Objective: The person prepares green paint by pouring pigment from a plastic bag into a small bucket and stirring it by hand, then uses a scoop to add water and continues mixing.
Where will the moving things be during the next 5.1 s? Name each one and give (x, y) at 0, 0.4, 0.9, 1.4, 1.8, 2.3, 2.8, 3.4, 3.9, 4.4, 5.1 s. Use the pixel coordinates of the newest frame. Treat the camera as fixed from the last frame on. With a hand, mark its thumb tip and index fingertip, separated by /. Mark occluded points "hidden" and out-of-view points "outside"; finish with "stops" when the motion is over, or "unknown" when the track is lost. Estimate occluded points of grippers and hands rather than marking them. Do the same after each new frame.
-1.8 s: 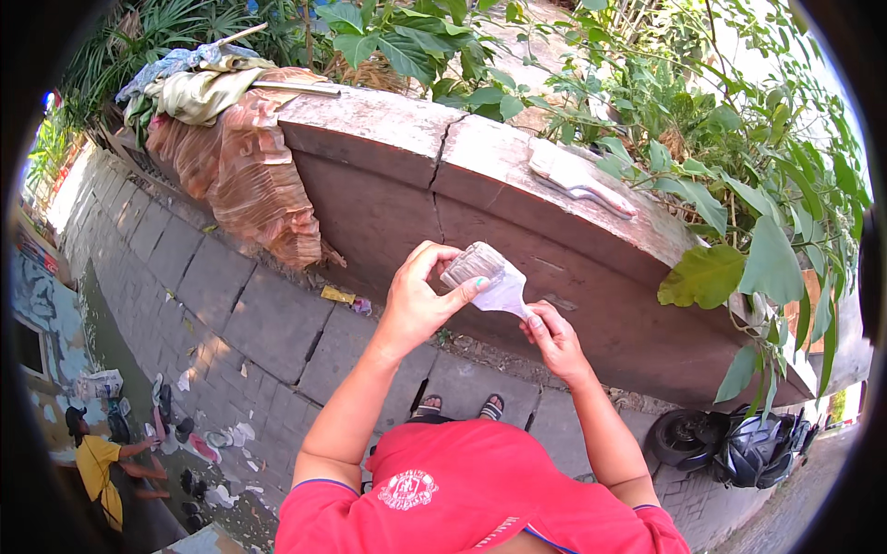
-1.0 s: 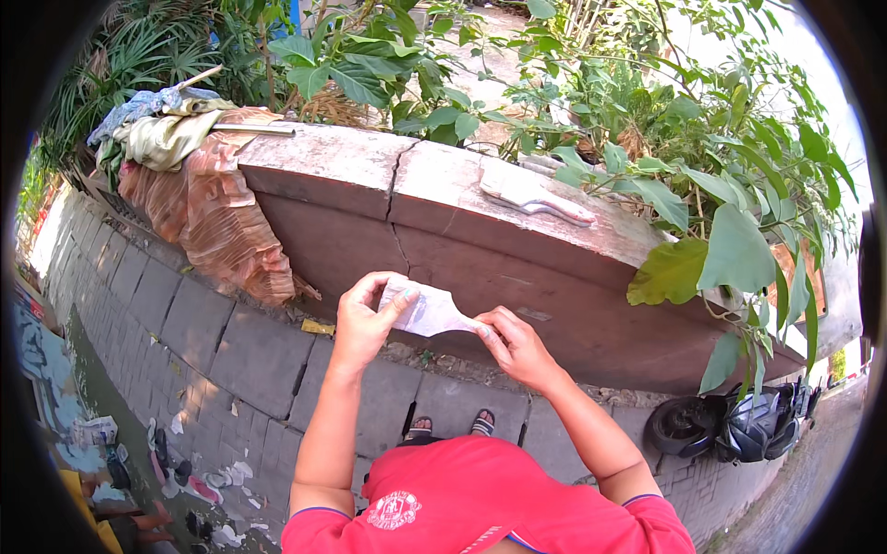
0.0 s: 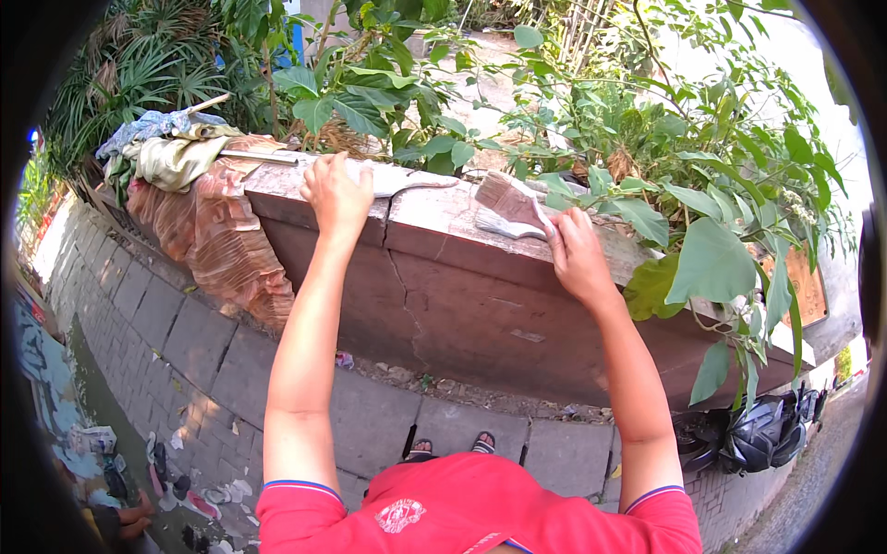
pinkish-white paintbrush with tan bristles: (521, 205) (487, 273) (470, 290) (477, 291) (471, 298) (452, 309) (458, 296) (413, 290) (481, 203) (472, 215) (472, 215)
gray paintbrush: (506, 226) (506, 226) (506, 226) (506, 226) (506, 226) (506, 226) (506, 226) (517, 220) (536, 216) (513, 255) (474, 283)
left hand: (377, 168)/(357, 160) (466, 238)/(469, 243) (436, 242)/(449, 263) (462, 274)/(441, 265) (436, 280)/(444, 276) (401, 253)/(443, 252) (406, 285)/(423, 273) (383, 280)/(392, 281) (464, 198)/(446, 184) (504, 211)/(513, 234) (454, 238)/(469, 256)
right hand: (550, 234)/(553, 228) (515, 298)/(513, 303) (497, 312)/(495, 322) (496, 316)/(503, 311) (496, 327)/(505, 309) (483, 333)/(491, 314) (483, 326)/(491, 308) (547, 234)/(544, 220) (565, 237)/(553, 231) (540, 276)/(535, 260) (508, 298)/(506, 284)

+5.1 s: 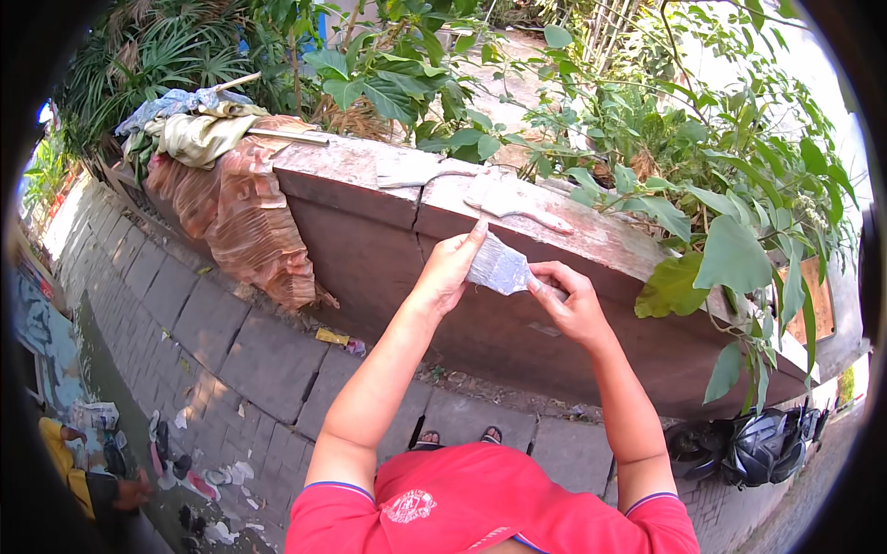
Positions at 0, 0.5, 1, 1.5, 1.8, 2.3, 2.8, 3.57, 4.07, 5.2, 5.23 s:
pinkish-white paintbrush with tan bristles: (507, 202) (507, 202) (507, 202) (507, 202) (507, 202) (507, 202) (515, 198) (472, 264) (436, 290) (354, 452) (353, 455)
gray paintbrush: (502, 267) (488, 263) (477, 259) (470, 269) (473, 258) (427, 171) (415, 164) stops
left hand: (481, 224)/(494, 243) (471, 265)/(460, 248) (427, 246)/(433, 236) (430, 251)/(444, 259) (437, 268)/(452, 270) (414, 170)/(414, 181) (396, 161)/(362, 155) (448, 216)/(473, 230) (429, 275)/(431, 263) (350, 445)/(334, 444) (350, 451)/(334, 450)
right hand: (531, 286)/(530, 272) (514, 284)/(515, 268) (507, 288)/(506, 269) (503, 298)/(503, 274) (499, 291)/(504, 269) (544, 222)/(547, 203) (546, 230)/(548, 210) (509, 294)/(509, 268) (478, 315)/(473, 295) (383, 428)/(370, 422) (382, 433)/(370, 427)

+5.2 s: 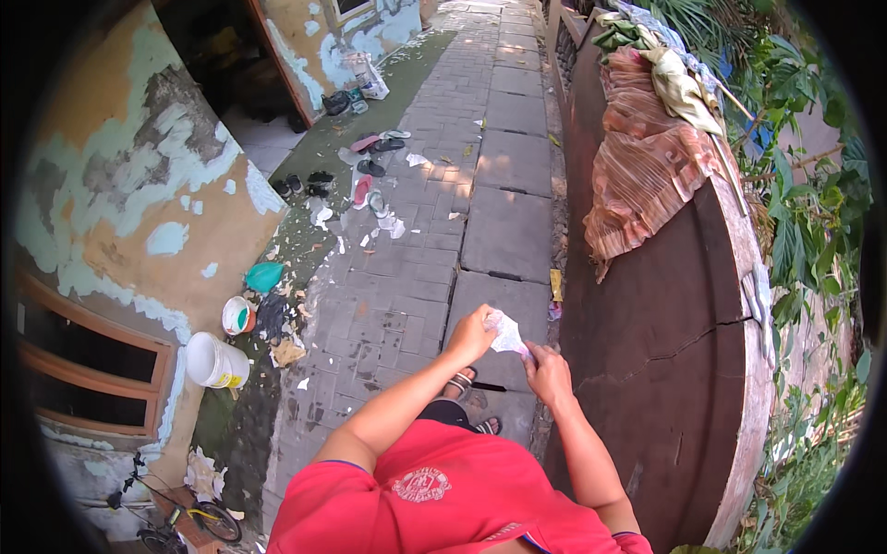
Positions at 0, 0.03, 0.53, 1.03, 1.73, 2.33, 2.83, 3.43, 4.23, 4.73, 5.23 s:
pinkish-white paintbrush with tan bristles: (506, 334) (503, 333) (444, 304) (409, 268) (419, 217) (346, 228) (293, 260) (347, 262) (341, 271) (401, 264) (443, 207)
small white bucket of green paint: (238, 316) (238, 316) (238, 316) (238, 316) (238, 316) (238, 316) (238, 316) (238, 316) (235, 320) (228, 301) (279, 250)
left hand: (501, 328)/(497, 312) (495, 329)/(491, 314) (433, 291)/(435, 295) (395, 258)/(400, 267) (295, 374)/(304, 378) (265, 385)/(272, 386) (241, 365)/(248, 368) (240, 344)/(247, 350) (219, 317)/(224, 319) (208, 295)/(213, 299) (262, 235)/(266, 240)
right hand: (530, 356)/(532, 342) (525, 356)/(526, 343) (473, 318)/(472, 305) (432, 274)/(432, 266) (431, 221)/(442, 217) (350, 238)/(363, 237) (297, 265)/(308, 263) (344, 269)/(353, 267) (339, 281)/(353, 284) (398, 275)/(411, 287) (443, 216)/(448, 228)

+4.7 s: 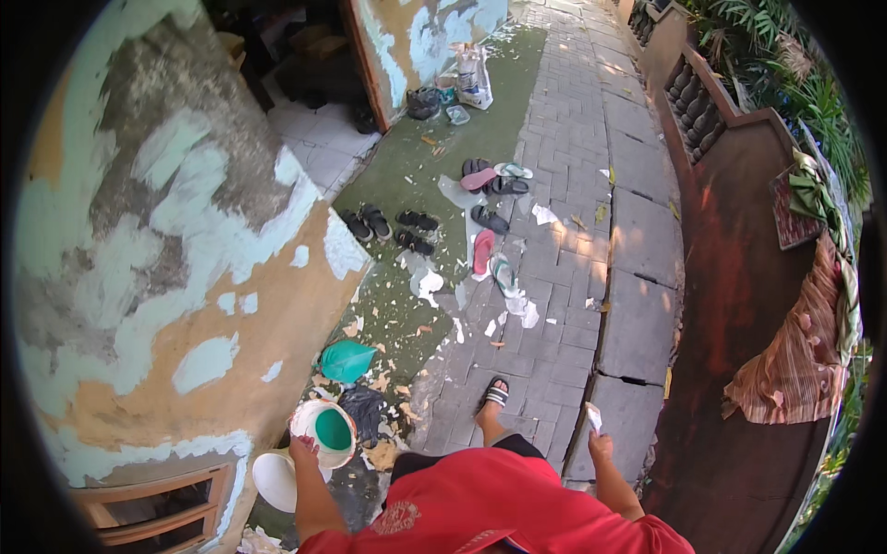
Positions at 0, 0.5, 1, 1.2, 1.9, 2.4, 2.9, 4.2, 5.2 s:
pinkish-white paintbrush with tan bristles: (595, 417) (633, 344) (670, 265) (666, 244) (643, 123) (608, 77) (547, 35) (459, 40) (437, 69)
small white bucket of green paint: (324, 432) (400, 362) (466, 219) (490, 159) (513, 90) (514, 69) (507, 43) (462, 49) (459, 56)
left hand: (293, 431)/(302, 433) (374, 345)/(379, 351) (449, 206)/(453, 214) (477, 150)/(481, 156) (502, 80)/(504, 86) (513, 65)/(516, 70) (508, 39)/(509, 45) (467, 41)/(469, 47) (436, 62)/(434, 62)
right hand: (591, 430)/(599, 438) (635, 355)/(634, 367) (672, 271)/(674, 286) (670, 248)/(673, 262) (645, 127)/(649, 135) (613, 77)/(618, 82) (554, 36)/(559, 39) (468, 35)/(470, 37) (438, 57)/(434, 59)

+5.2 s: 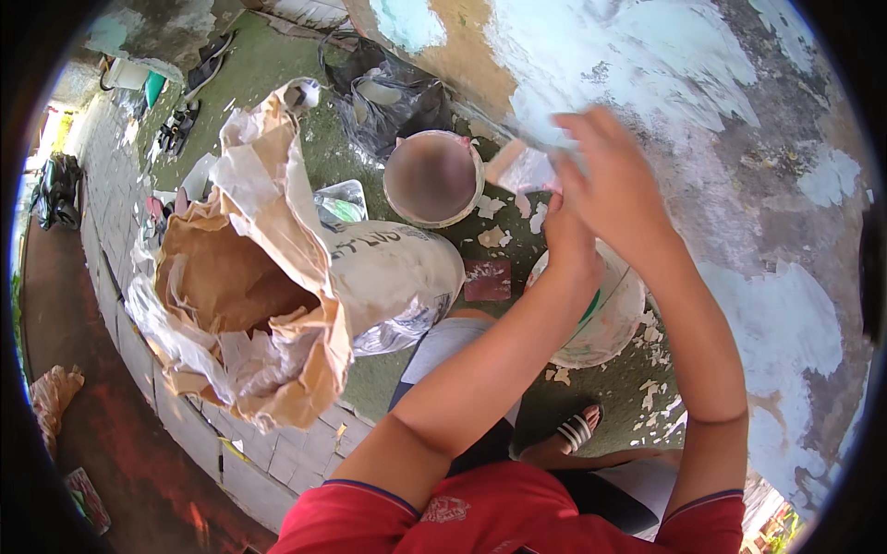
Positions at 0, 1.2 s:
left hand: (573, 173)/(588, 171) (573, 182)/(591, 189)
right hand: (555, 164)/(546, 134) (529, 98)/(529, 100)

